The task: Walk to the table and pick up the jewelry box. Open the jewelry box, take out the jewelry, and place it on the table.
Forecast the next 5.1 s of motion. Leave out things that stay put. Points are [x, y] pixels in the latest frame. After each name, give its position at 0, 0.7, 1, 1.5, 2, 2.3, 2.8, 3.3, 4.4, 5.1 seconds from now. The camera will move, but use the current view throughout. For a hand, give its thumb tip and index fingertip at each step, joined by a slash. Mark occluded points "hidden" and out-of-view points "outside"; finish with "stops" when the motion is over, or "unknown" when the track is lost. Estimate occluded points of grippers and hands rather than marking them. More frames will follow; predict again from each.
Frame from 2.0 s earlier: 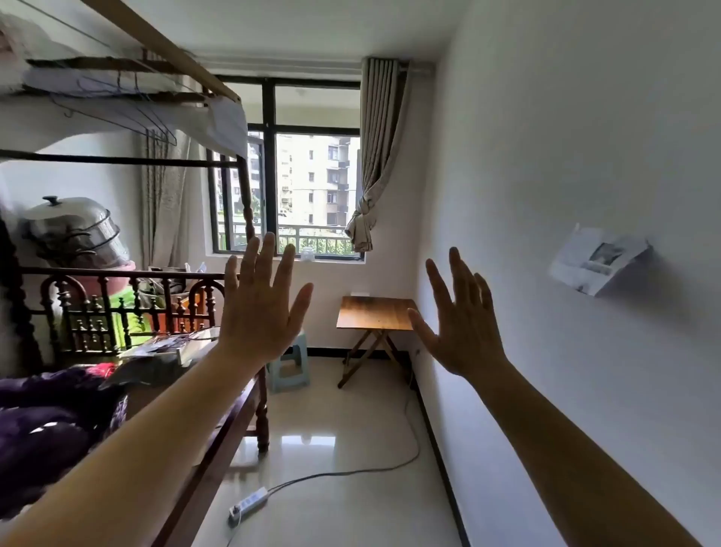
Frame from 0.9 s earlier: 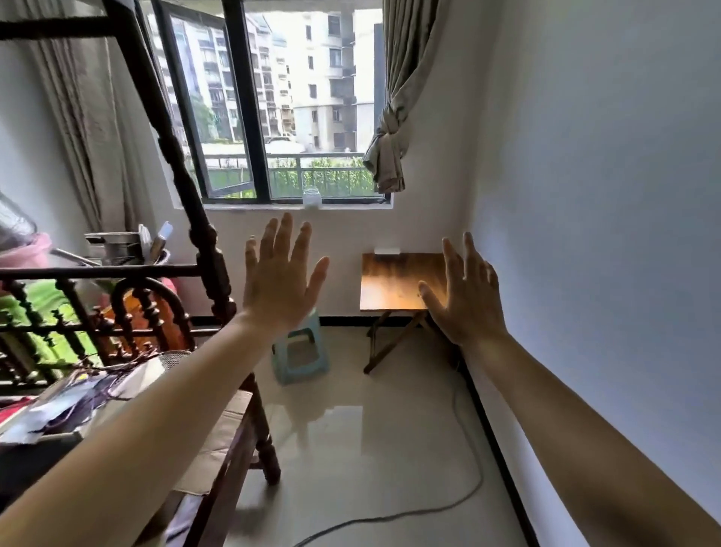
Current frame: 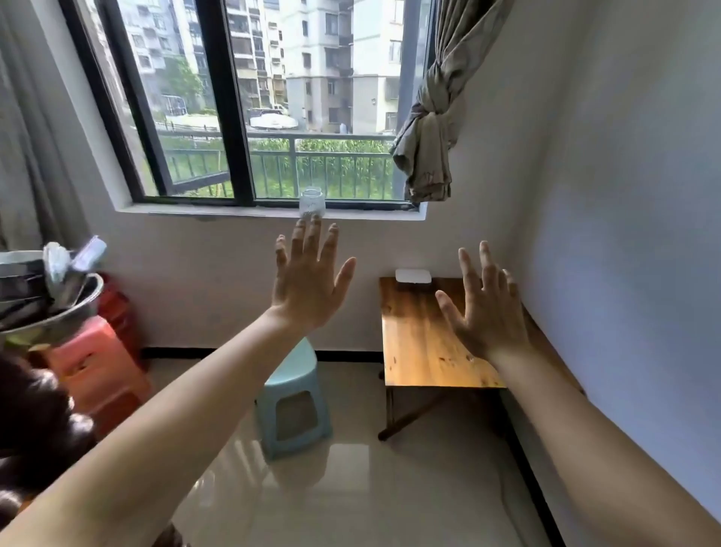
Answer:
clear jewelry box with white lid: [413, 277] [413, 277] [413, 277] [413, 277] [413, 277] [413, 277] [414, 277] [414, 298] [407, 305] [410, 305]
left hand: [350, 258]/[330, 226] [384, 204]/[375, 191] [411, 216]/[407, 207] [436, 227]/[437, 224] [422, 252]/[422, 251] [421, 270]/[423, 267] [407, 275]/[408, 269] [405, 291]/[413, 287] [415, 285]/[413, 286] [410, 309]/[416, 308]
right hand: [440, 292]/[463, 252] [437, 224]/[450, 206] [450, 229]/[468, 218] [469, 235]/[492, 232] [451, 262]/[471, 261] [442, 283]/[458, 285] [424, 280]/[434, 280] [414, 304]/[430, 310] [401, 316]/[416, 319] [399, 315]/[416, 321]

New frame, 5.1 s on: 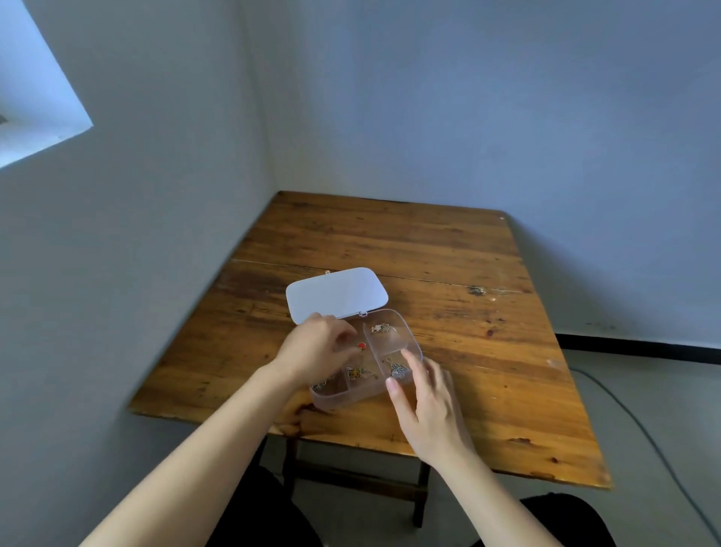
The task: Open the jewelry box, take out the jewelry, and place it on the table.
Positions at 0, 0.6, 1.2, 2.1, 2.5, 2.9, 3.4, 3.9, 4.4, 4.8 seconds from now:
gold necklace with red pendant: [362, 346] hidden hidden [515, 355] [490, 409] [461, 398] stops
silver necklace with small pendant: [382, 328] [379, 327] [379, 321] [556, 380] [537, 404] stops
silver necklace with flower pendant: [321, 386] [321, 386] [321, 386] [321, 386] [321, 386] [321, 386] hidden hidden hidden [336, 336]
silver necklace with round pendant: [398, 370] [398, 370] [398, 370] [398, 370] [398, 370] [398, 370] [398, 370] [406, 358] [415, 344] [424, 332]
left hand: [358, 347]/[353, 332] [362, 352]/[363, 353] [358, 341]/[359, 356] [505, 332]/[514, 345] [463, 365]/[469, 369] [418, 347]/[423, 337] [330, 376]/[333, 381] [326, 367]/[330, 357] [334, 373]/[339, 369] [329, 295]/[339, 288]
right hand: [395, 380]/[403, 347] [382, 322]/[388, 322] [378, 313]/[382, 330] [574, 354]/[565, 356] [548, 390]/[539, 405] [525, 371]/[515, 362] [409, 360]/[391, 351] [400, 362]/[395, 353] [400, 358]/[387, 345] [438, 300]/[429, 286]

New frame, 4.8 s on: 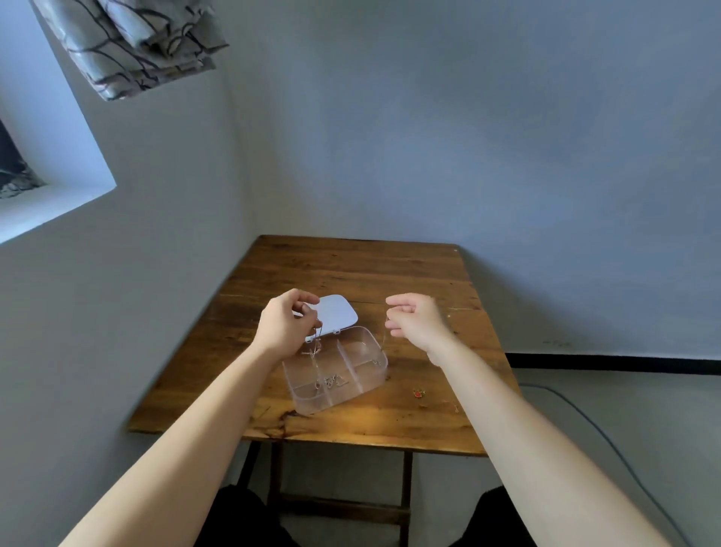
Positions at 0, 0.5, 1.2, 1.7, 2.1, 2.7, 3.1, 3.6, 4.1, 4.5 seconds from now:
silver necklace with flower pendant: [312, 342] [402, 294] [437, 308] [426, 332] stops
silver necklace with round pendant: [384, 337] [478, 313] [459, 328] [457, 340] stops
thin silver chain necklace: [330, 383] [330, 383] [330, 383] [330, 383] [330, 383] [330, 379] [342, 365] [359, 345] [447, 319] [444, 373]
left hand: [306, 310]/[314, 305] [380, 234]/[385, 226] [424, 282]/[429, 276] [412, 329]/[420, 327] [357, 317]/[360, 308] [289, 373]/[296, 348] [289, 373]/[296, 348] [294, 370]/[295, 349] [380, 355]/[375, 338] [403, 402]/[400, 390]
right hand: [394, 311]/[387, 300] [489, 266]/[484, 252] [477, 301]/[472, 290] [472, 338]/[467, 333] [440, 329]/[433, 323] [337, 375]/[331, 372] [330, 381]/[331, 382] [374, 316]/[370, 322] [461, 284]/[458, 288] [450, 359]/[448, 363]

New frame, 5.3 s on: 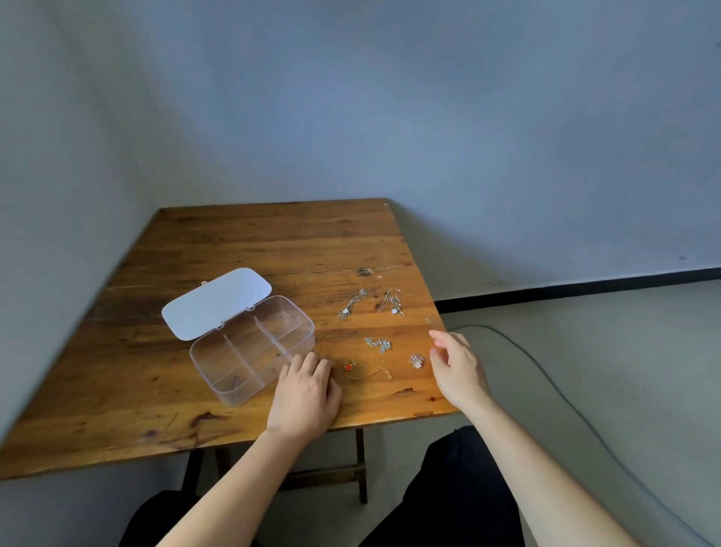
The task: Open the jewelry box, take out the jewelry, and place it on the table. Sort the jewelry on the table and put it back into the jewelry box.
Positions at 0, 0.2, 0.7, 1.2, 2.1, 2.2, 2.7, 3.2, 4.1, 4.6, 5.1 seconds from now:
gold necklace with red pendant: [353, 368] [353, 368] [353, 368] [313, 359] [219, 337] [212, 339] [188, 319] [202, 318] [231, 384] stops
silver necklace with small pendant: [416, 361] [416, 361] [413, 363] [411, 364] [297, 302] [294, 320] [251, 324] [254, 304] [270, 366] stops
left hand: [332, 379]/[331, 369] [337, 374]/[331, 369] [394, 380]/[363, 365] [380, 366]/[379, 368] [210, 301]/[208, 299] [202, 305]/[199, 303] [174, 286]/[174, 285] [196, 289]/[194, 288] [268, 321]/[270, 320] [356, 307]/[342, 283] [356, 310]/[358, 297]
right hand: [434, 349]/[430, 333] [419, 362]/[424, 348] [415, 368]/[416, 365] [421, 367]/[421, 368] [296, 247]/[291, 250] [275, 244]/[270, 246] [248, 271]/[244, 272] [244, 261]/[240, 261] [327, 308]/[320, 309] [385, 303]/[407, 287] [390, 307]/[394, 301]

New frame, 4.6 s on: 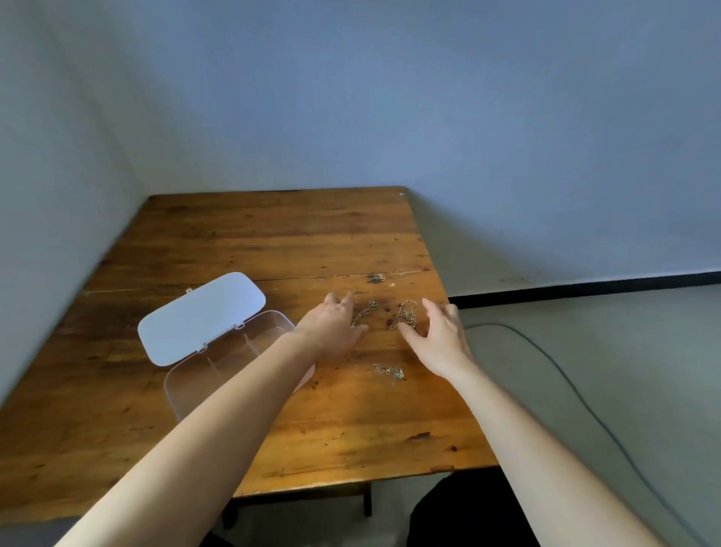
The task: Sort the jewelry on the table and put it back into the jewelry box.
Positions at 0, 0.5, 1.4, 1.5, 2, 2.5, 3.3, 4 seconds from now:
silver necklace with flower pendant: [364, 312] [372, 310] [299, 313] [264, 321] [169, 369] [195, 382] [196, 386] [198, 389]
silver necklace with round pendant: [407, 315] [406, 315] [405, 320] [380, 318] [246, 327] [208, 354] [240, 382] [240, 382]
left hand: [364, 325]/[349, 294] [365, 328]/[368, 310] [290, 293]/[294, 297] [256, 286]/[259, 289] [162, 328]/[167, 328] [181, 357]/[192, 354] [196, 370]/[203, 348] [332, 416]/[339, 397]
right hand: [399, 321]/[425, 299] [405, 325]/[409, 316] [405, 292]/[399, 298] [386, 280]/[379, 288] [258, 275]/[255, 280] [224, 309]/[226, 314] [300, 345]/[295, 335] [376, 376]/[394, 349]

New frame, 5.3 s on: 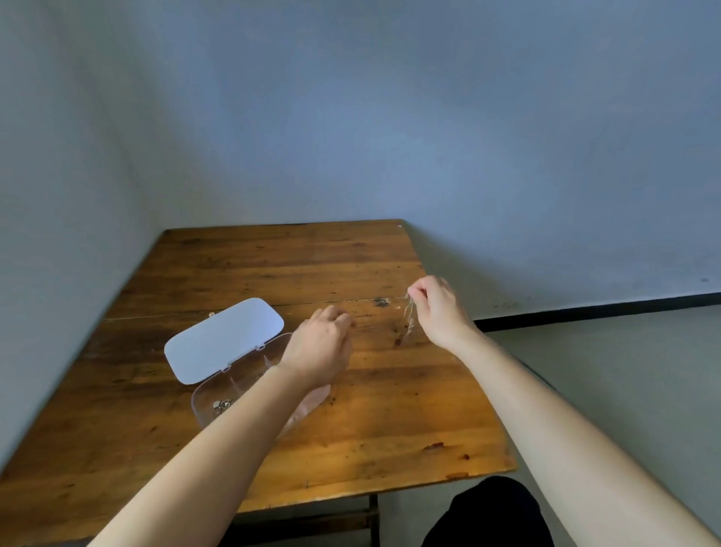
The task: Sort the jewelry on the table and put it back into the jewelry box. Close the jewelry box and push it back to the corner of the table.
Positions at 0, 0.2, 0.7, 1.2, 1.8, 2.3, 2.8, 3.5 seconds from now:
clear jewelry box with white lid: [240, 370] [240, 370] [240, 370] [240, 370] [254, 381] [257, 379] [268, 392] [231, 369]
thin silver chain necklace: [411, 317] [393, 275] [366, 260] [375, 280] stops
left hand: [346, 331]/[351, 321] [333, 317]/[337, 312] [329, 313]/[330, 316] [327, 306]/[327, 306] [189, 365]/[156, 367] [178, 345]/[173, 337] [196, 428]/[204, 402] [234, 406]/[203, 361]
right hand: [414, 290]/[413, 301] [400, 241]/[397, 249] [378, 238]/[375, 248] [392, 285]/[392, 273] [271, 441]/[319, 338] [273, 436]/[314, 350] [287, 425]/[314, 359] [284, 415]/[308, 362]

